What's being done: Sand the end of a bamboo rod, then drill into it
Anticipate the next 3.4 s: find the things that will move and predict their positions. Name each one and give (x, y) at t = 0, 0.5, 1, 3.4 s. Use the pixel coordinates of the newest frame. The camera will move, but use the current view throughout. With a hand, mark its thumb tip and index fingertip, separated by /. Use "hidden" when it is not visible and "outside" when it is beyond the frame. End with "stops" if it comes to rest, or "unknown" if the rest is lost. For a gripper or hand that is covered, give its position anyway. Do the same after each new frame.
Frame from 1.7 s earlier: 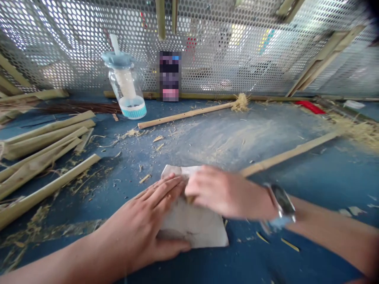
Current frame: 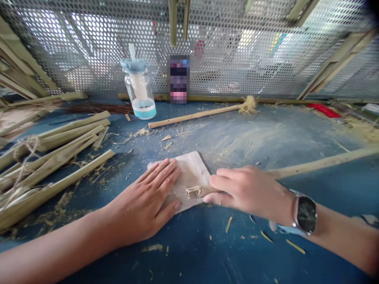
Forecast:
long bamboo rod: (296, 169) (290, 165) (282, 168) (298, 181)
white sandpaper sheet: (184, 181) (189, 189) (188, 190) (190, 192)
left hand: (179, 204)/(182, 171) (181, 210)/(186, 175) (180, 213)/(185, 176) (182, 215)/(186, 172)
right hand: (208, 192)/(216, 183) (206, 183)/(220, 178) (203, 186)/(217, 181) (201, 183)/(215, 181)

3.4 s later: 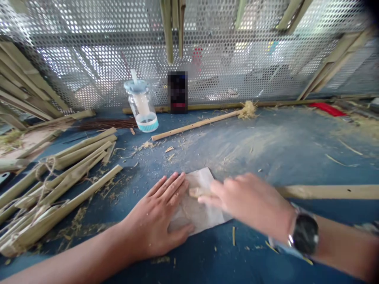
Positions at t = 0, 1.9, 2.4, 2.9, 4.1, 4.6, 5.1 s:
long bamboo rod: (299, 192) (302, 191) (303, 179) (313, 195) hidden (310, 215) (307, 220)
left hand: (188, 226)/(190, 183) (193, 228)/(190, 195) (191, 229)/(190, 195) (191, 227)/(190, 194) (188, 225)/(197, 208) stops
right hand: (205, 194)/(219, 191) (210, 197)/(226, 193) (215, 188)/(226, 184) (219, 197)/(230, 195) unknown

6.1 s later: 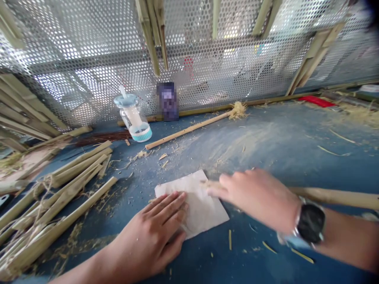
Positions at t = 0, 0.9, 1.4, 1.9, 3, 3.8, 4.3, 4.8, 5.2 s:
long bamboo rod: hidden (306, 207) (302, 194) (326, 173) (326, 173) (314, 208) (310, 187) (328, 184) (309, 202)
white sandpaper sheet: (193, 204) (191, 203) (192, 201) (192, 202) (193, 189) (184, 201) (187, 207) (186, 208) (181, 209)
left hand: (181, 231)/(191, 209) (181, 233)/(191, 210) (180, 232)/(192, 209) (180, 231)/(192, 209) (185, 243)/(187, 217) (185, 262)/(201, 237) (186, 257)/(201, 240) (188, 258)/(201, 241) (186, 253)/(197, 232)

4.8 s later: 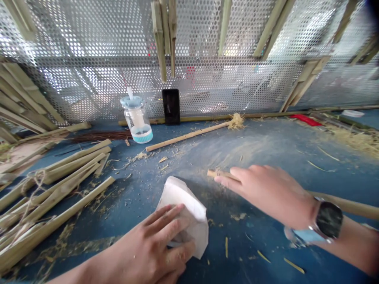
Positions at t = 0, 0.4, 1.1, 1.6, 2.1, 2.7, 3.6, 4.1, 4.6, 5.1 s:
long bamboo rod: (317, 197) (300, 213) (299, 202) (312, 221) (318, 201) (324, 233) (317, 208) (312, 205) (309, 227) (309, 231)
white sandpaper sheet: (185, 213) (179, 214) (181, 208) (181, 205) (185, 207) stops
left hand: (185, 265)/(198, 247) (183, 259)/(194, 238) (181, 263)/(196, 242) (176, 254)/(198, 240) (171, 249)/(198, 244) (170, 252)/(201, 246) (172, 254)/(201, 248) (177, 259)/(199, 247) (177, 268)/(200, 254) (177, 266)/(201, 248)
right hand: (219, 189)/(231, 191) (208, 218)/(226, 219) (208, 212)/(223, 211) (204, 213)/(226, 214) (202, 212)/(226, 212) (204, 226)/(226, 223) (205, 210)/(226, 211) (208, 205)/(227, 206) (207, 220)/(226, 217) (206, 225)/(225, 222)

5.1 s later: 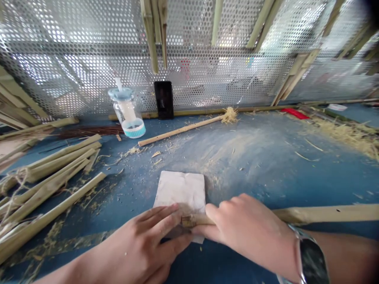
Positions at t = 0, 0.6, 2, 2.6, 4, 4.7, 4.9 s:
long bamboo rod: (293, 215) hidden (290, 216) (299, 183) (290, 207) (290, 205) (291, 181)
white sandpaper sheet: (181, 201) (183, 202) (181, 201) (182, 202) (169, 204) (172, 204) (175, 203)
left hand: (170, 255)/(194, 237) (171, 252)/(193, 238) (175, 252)/(194, 237) (174, 243)/(192, 232) (168, 225)/(179, 211) (171, 223)/(179, 208) (170, 222)/(179, 204)

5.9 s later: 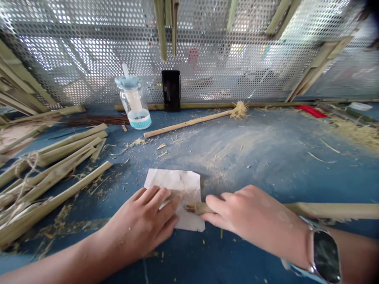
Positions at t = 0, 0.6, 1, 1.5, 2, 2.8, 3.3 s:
long bamboo rod: (299, 209) (313, 185) (317, 193) (320, 174) (316, 170) (311, 178) (302, 188)
white sandpaper sheet: (177, 195) (181, 189) (181, 188) (181, 189) (181, 191) stops
right hand: (207, 206)/(218, 202) (207, 175)/(214, 178) (203, 187)/(203, 182) (205, 191)/(207, 189) (204, 192)/(206, 189) (204, 187)/(208, 188) (205, 192)/(209, 190)

